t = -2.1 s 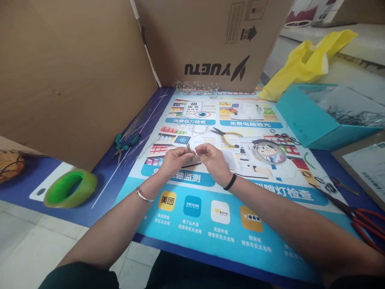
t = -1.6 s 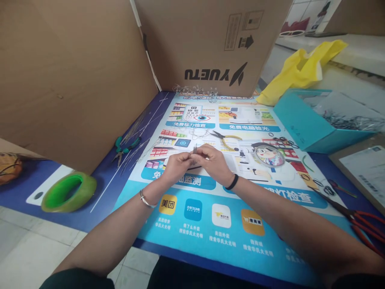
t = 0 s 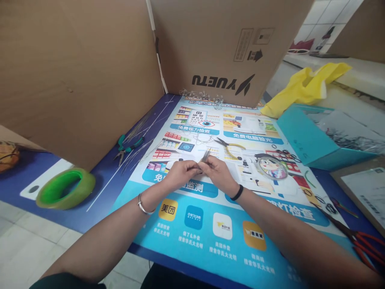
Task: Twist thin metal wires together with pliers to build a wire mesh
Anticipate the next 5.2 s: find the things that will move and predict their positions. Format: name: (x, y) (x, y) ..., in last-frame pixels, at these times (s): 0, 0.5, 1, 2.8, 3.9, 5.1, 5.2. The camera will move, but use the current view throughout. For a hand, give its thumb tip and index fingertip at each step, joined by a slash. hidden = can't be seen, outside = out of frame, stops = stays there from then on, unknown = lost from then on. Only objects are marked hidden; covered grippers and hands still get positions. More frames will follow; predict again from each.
bundle of thin straight metal wires: (204, 158) (204, 158) (206, 161) (200, 163) (332, 120) (342, 122) (340, 121)
red-handled scissors: (355, 238) (355, 238) (355, 238) hidden outside outside outside
left hand: (199, 170)/(200, 174) (196, 169)/(197, 174) (199, 173)/(201, 175) (205, 171)/(203, 170) (336, 123)/(320, 132) (338, 122)/(329, 126) (333, 122)/(325, 126)
right hand: (200, 163)/(204, 169) (215, 147)/(214, 148) (213, 149)/(214, 153) unknown

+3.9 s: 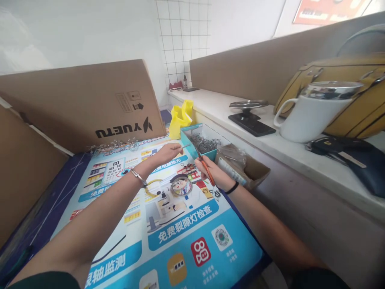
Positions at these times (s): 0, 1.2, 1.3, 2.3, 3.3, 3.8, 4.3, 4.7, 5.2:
bundle of thin straight metal wires: (182, 149) (194, 142) (192, 142) (119, 229) (116, 231) (117, 233) (118, 234) (113, 238) (110, 241)
red-handled scissors: (205, 166) (202, 154) (203, 155) (187, 217) (187, 213) stops
left hand: (183, 151)/(183, 156) (192, 143)/(191, 146) (190, 144)/(189, 147) (112, 232)/(117, 230) (114, 235)/(114, 239) (114, 238)/(114, 240) (112, 236)/(110, 240) (75, 240)/(76, 237) (82, 239)/(87, 235)
right hand: (195, 161)/(199, 165) (193, 152)/(195, 154) (193, 152)/(195, 155) (194, 218)/(185, 214) (128, 229)/(126, 233) (130, 228)/(129, 233) (131, 226)/(130, 233) (132, 227)/(131, 233) (131, 229)/(127, 236)

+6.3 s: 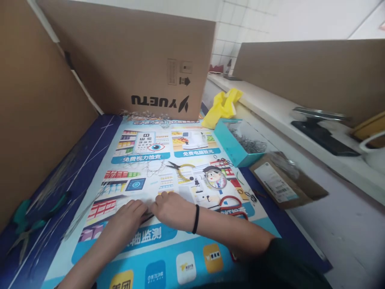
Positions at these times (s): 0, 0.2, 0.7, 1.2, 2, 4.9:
left hand: (146, 215)/(146, 218) (147, 214)/(145, 219) (147, 217)/(145, 217) (147, 206)/(145, 208) (238, 162)/(240, 155) (240, 161)/(242, 156)
right hand: (157, 210)/(157, 210) (164, 212)/(164, 213) (235, 125)/(233, 126) (235, 128)/(235, 125) unknown

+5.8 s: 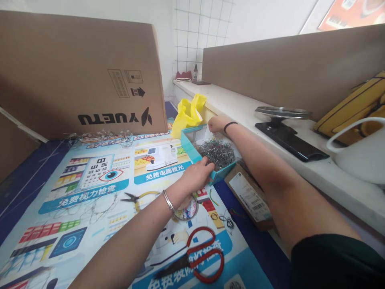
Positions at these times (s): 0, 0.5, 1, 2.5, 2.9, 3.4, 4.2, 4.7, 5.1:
tangled clump of short wire pieces: hidden hidden hidden (200, 131) (136, 276) outside outside stops
left hand: (210, 179)/(212, 171) (210, 178)/(214, 170) (211, 178)/(213, 170) (177, 189)/(180, 179) (117, 263)/(127, 248) (111, 264)/(120, 255) outside/(98, 269) outside outside
right hand: (209, 131)/(209, 129) (185, 145)/(186, 143) (193, 140)/(194, 137) (207, 122)/(211, 119) (126, 288)/(133, 263) outside (159, 265)/(155, 256) (195, 275)/(193, 259) (196, 266)/(189, 249)

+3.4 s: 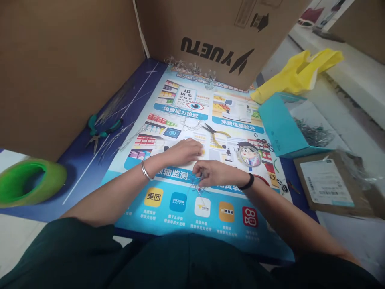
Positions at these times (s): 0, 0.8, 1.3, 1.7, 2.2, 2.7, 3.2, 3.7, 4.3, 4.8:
red-handled scissors: (256, 180) (256, 180) (248, 188) (248, 188) (248, 190) stops
small thin wire piece: hidden hidden hidden hidden (215, 168) (236, 158) (228, 156) (223, 151) (217, 131) (209, 127)
left hand: (198, 158)/(201, 157) (184, 161)/(189, 156) (187, 164)/(187, 163) (185, 166)/(184, 168) (205, 166)/(207, 169) (235, 160)/(235, 161) (229, 155)/(230, 157) (223, 149)/(223, 152) (217, 129)/(216, 132) (208, 120)/(208, 126)
right hand: (199, 188)/(195, 176) (235, 174)/(228, 169) (253, 195)/(249, 188) (252, 192)/(248, 181) (232, 178)/(229, 175) (231, 162)/(229, 167) (229, 160)/(229, 167) (226, 159)/(224, 160) (216, 138)/(217, 133) (221, 137)/(219, 136)

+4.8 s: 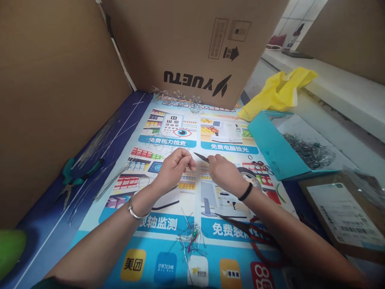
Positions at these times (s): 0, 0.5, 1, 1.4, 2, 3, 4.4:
yellow-handled pliers: (209, 161) (209, 170) (214, 175) (217, 170) (210, 169) (206, 172) (209, 170)
small thin wire piece: (192, 164) (191, 158) (205, 178) (207, 170) (193, 163) stops
left hand: (191, 157)/(192, 162) (190, 157)/(191, 160) (204, 177)/(206, 181) (205, 171)/(206, 167) (193, 161)/(194, 166) (192, 161)/(190, 166) (192, 162)/(189, 165)
right hand: (211, 167)/(210, 164) (209, 173)/(206, 178) (208, 179)/(209, 184) (208, 174)/(210, 177) (208, 172)/(209, 173) (209, 175)/(212, 173) (208, 173)/(213, 172)

